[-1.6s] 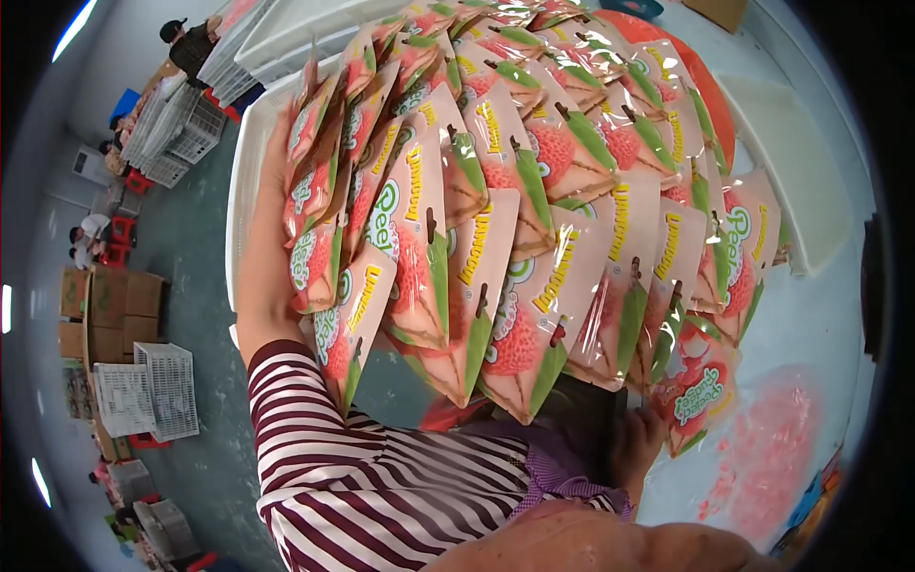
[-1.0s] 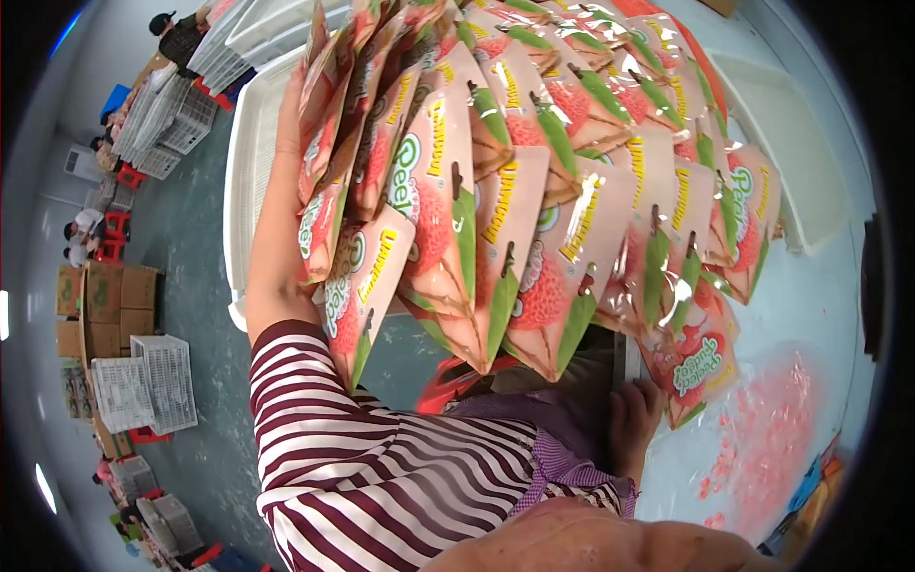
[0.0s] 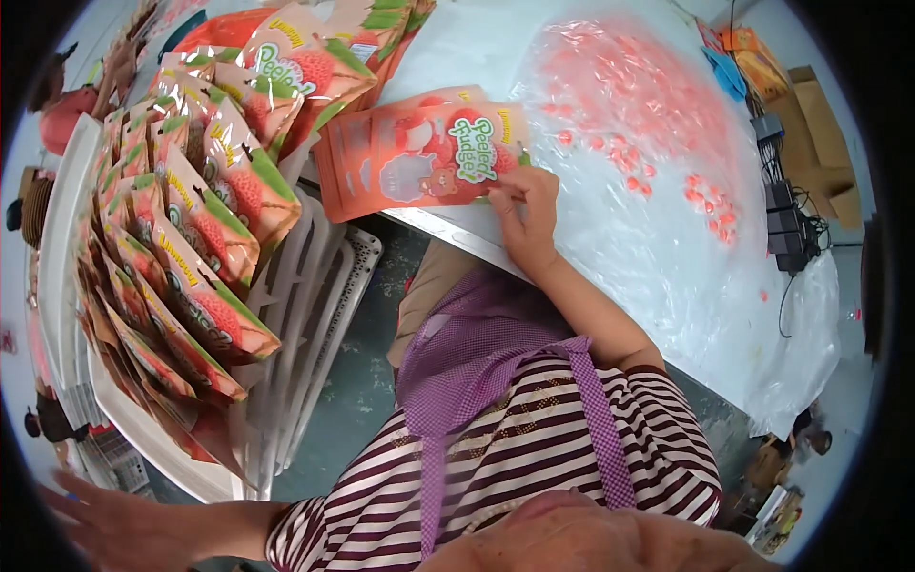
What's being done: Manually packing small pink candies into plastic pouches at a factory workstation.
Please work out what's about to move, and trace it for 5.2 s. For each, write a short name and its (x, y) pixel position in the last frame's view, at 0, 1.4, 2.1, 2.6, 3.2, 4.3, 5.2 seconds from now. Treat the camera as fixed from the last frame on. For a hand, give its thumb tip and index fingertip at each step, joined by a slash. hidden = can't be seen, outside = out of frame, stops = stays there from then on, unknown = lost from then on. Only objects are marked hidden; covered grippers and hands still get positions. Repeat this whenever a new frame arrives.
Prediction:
pink lychee-print candy pouch: (423, 160) (411, 176) (449, 170) (431, 185) (433, 180) (419, 179) (427, 179)
bunch of wrapped pink candies: (711, 207) (711, 207) (711, 207) (711, 207) (710, 209) (674, 249) (676, 248)
right hand: (489, 200)/(502, 179) (479, 223)/(494, 215) (493, 191)/(494, 179) (647, 187)/(655, 176) (672, 181)/(680, 171) (719, 202)/(720, 197) (716, 227)/(715, 212)

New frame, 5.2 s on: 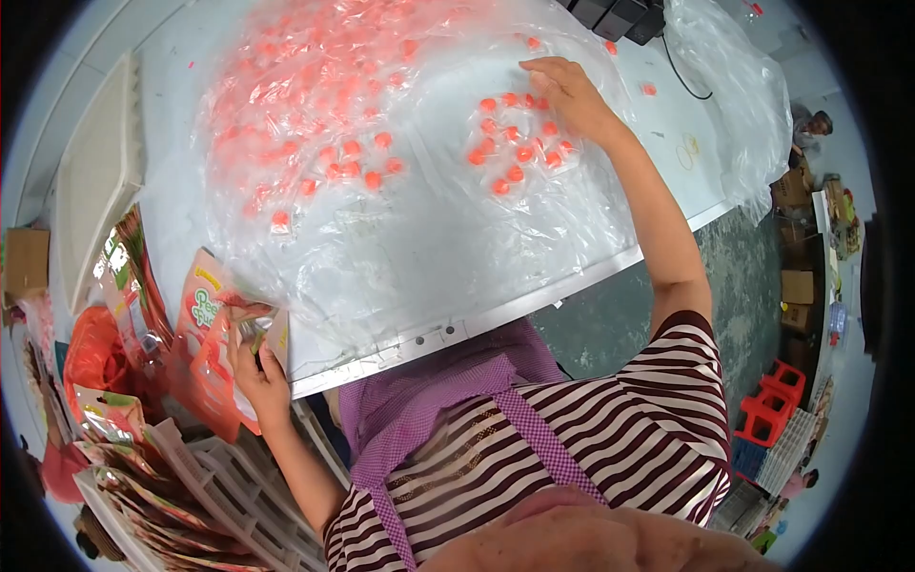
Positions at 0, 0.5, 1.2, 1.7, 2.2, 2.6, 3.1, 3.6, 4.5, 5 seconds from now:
pink lychee-print candy pouch: (243, 360) (245, 355) (314, 344) (355, 284) (361, 280) (365, 280) (369, 287) (380, 282) (380, 289) (380, 295)
bunch of wrapped pink candies: (518, 139) (500, 145) (493, 147) (506, 144) (493, 151) (446, 233) (457, 245) (452, 250) hidden hidden
left hand: (257, 347)/(251, 337) (258, 344)/(250, 331) (320, 348)/(305, 339) (407, 273)/(395, 268) (408, 268)/(406, 256) (426, 273)/(426, 265) (430, 272)/(429, 266) (440, 272)/(437, 266) (438, 283)/(440, 268) (424, 277)/(426, 268)
right hand: (528, 88)/(517, 70) (523, 183)/(511, 133) (513, 170)/(516, 141) (540, 150)/(550, 151) (515, 166)/(523, 168) (449, 248)/(460, 236) (445, 250)/(437, 228) (430, 239)/(433, 219) (429, 280)/(442, 250) (442, 284)/(438, 269)

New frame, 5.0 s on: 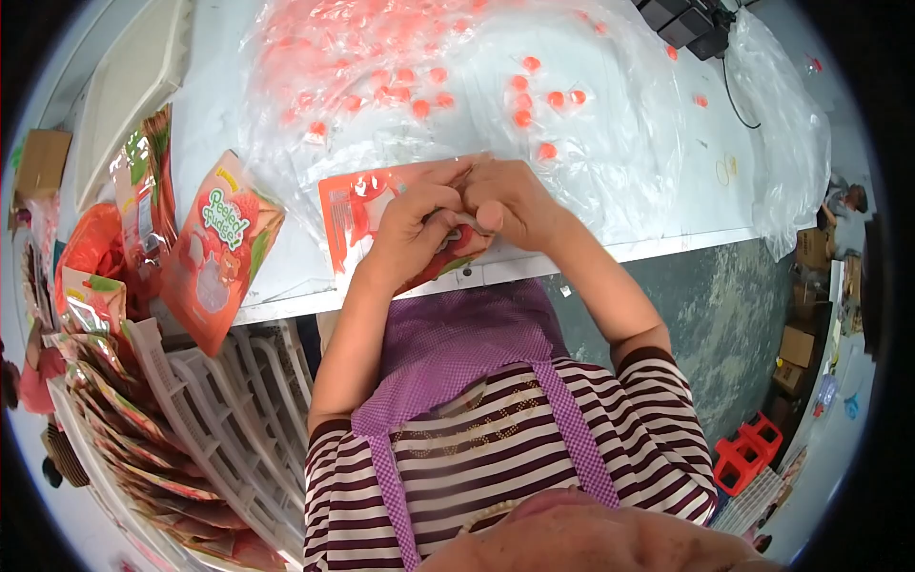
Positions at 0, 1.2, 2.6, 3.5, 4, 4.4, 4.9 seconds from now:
pink lychee-print candy pouch: (403, 225) (414, 224) (402, 207) (408, 227) (401, 249) (402, 263) (395, 232)
bunch of wrapped pink candies: hidden (480, 191) (434, 170) (455, 168) (435, 185) (419, 199) (399, 217)
left hand: (452, 217)/(457, 206) (444, 211)/(446, 212) (411, 203)/(413, 201) (437, 205)/(434, 204) (415, 232)/(409, 241) (416, 254)/(410, 265) (364, 240)/(363, 256)
right hand: (474, 220)/(469, 209) (527, 199)/(500, 158) (492, 180)/(489, 156) (476, 151)/(459, 141) (469, 250)/(433, 232) (443, 250)/(425, 253) (577, 137)/(578, 119)

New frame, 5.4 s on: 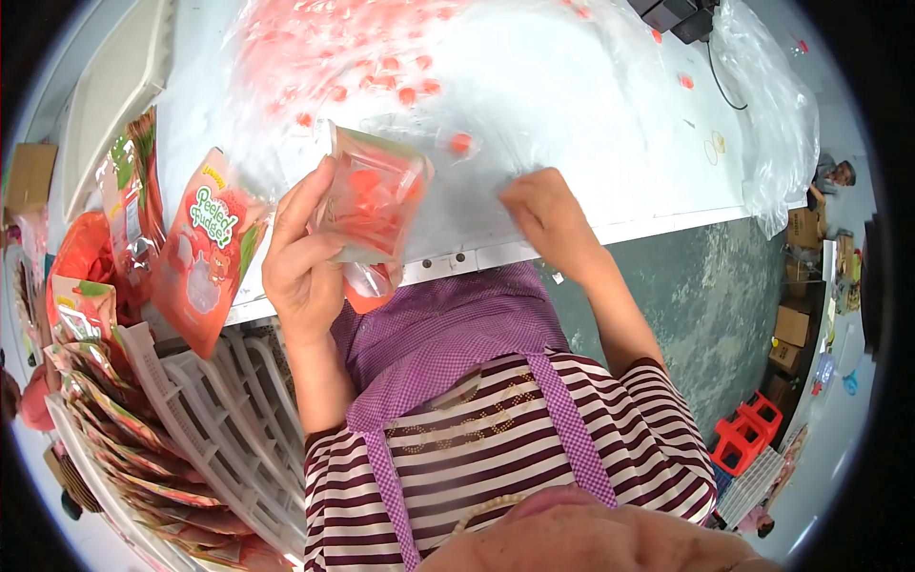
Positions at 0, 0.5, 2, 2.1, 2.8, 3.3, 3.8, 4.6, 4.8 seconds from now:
pink lychee-print candy pouch: (366, 212) (398, 214) (367, 342) (366, 348) (304, 330) (309, 334) (306, 368) stops
bunch of wrapped pink candies: (369, 197) (401, 204) (352, 328) (353, 334) hidden hidden hidden hidden hidden
left hand: (344, 227)/(341, 244) (380, 232)/(377, 241) (331, 371)/(330, 366) (327, 376)/(328, 368) (279, 359)/(265, 346) (283, 360)/(272, 350) (302, 402)/(275, 393) (309, 387)/(287, 386) (308, 383)/(289, 383)
right hand: (515, 208)/(499, 192) (478, 160)/(457, 146) (435, 298)/(428, 191) (425, 303)/(408, 205) (357, 277)/(361, 259) (366, 257)/(362, 265) (334, 304)/(320, 302) (321, 335)/(305, 346) (317, 340)/(297, 351)

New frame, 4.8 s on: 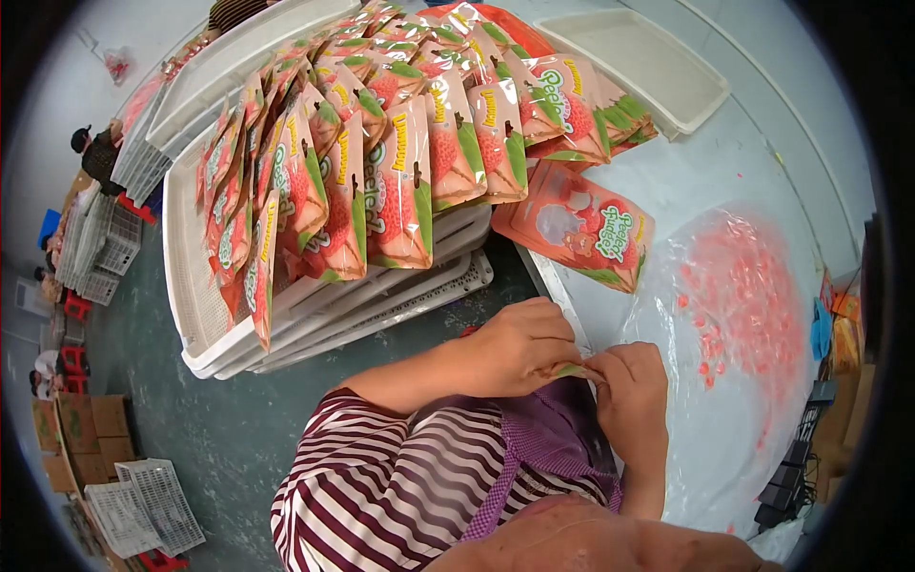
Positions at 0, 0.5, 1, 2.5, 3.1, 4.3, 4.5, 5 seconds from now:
pink lychee-print candy pouch: (575, 225) (575, 225) (575, 225) (575, 225) (566, 245) (528, 255) (531, 267) (567, 268)
left hand: (564, 372)/(574, 361) (567, 376)/(574, 359) (543, 382)/(552, 364) (347, 410)/(403, 315) (547, 288)/(561, 264) (548, 291)/(541, 284) (550, 315)/(565, 316) (564, 298)/(570, 292)
right hand: (599, 375)/(597, 363) (598, 376)/(594, 365) (620, 382)/(614, 371) (633, 331)/(638, 311) (634, 293)/(643, 284) (598, 311)/(602, 309) (602, 316)/(606, 307) (624, 337)/(634, 327)

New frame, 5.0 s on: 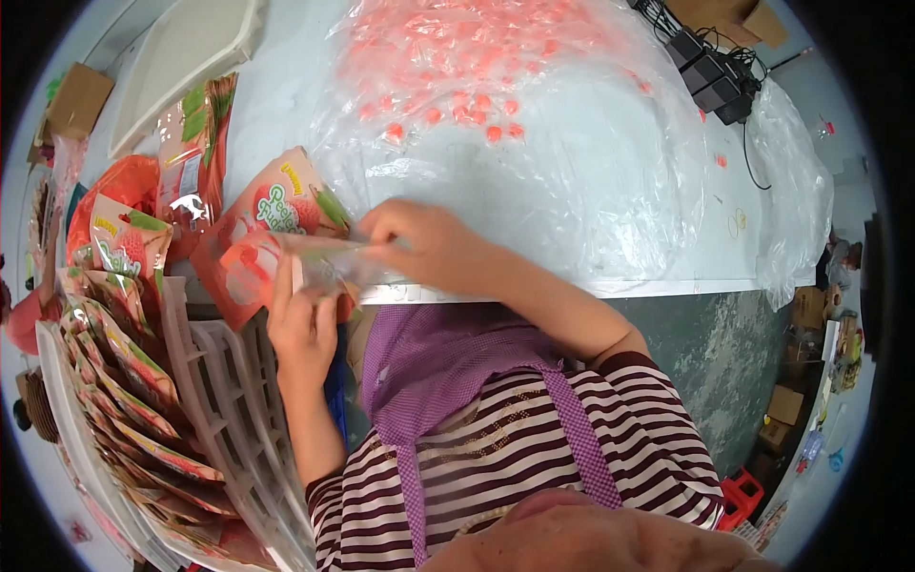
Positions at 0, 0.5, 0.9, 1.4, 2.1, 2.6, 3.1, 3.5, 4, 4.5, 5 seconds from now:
pink lychee-print candy pouch: (293, 269) (286, 253) (285, 260) stops
bunch of wrapped pink candies: hidden (473, 85) (492, 136) (517, 153) (516, 152) (516, 151) (517, 147) (519, 150) (529, 154) stops
left hand: (316, 293)/(310, 286) (315, 239)/(310, 252) (312, 243)/(309, 251) stops
right hand: (379, 246)/(376, 226) (449, 60)/(452, 42) (463, 124)/(457, 102) (557, 197)/(554, 171) (550, 198)/(550, 175) (552, 225)/(553, 199) (550, 190)/(552, 163) (553, 186)/(553, 160) (537, 142)/(541, 119) (538, 135)/(535, 121) (532, 130)/(532, 110)

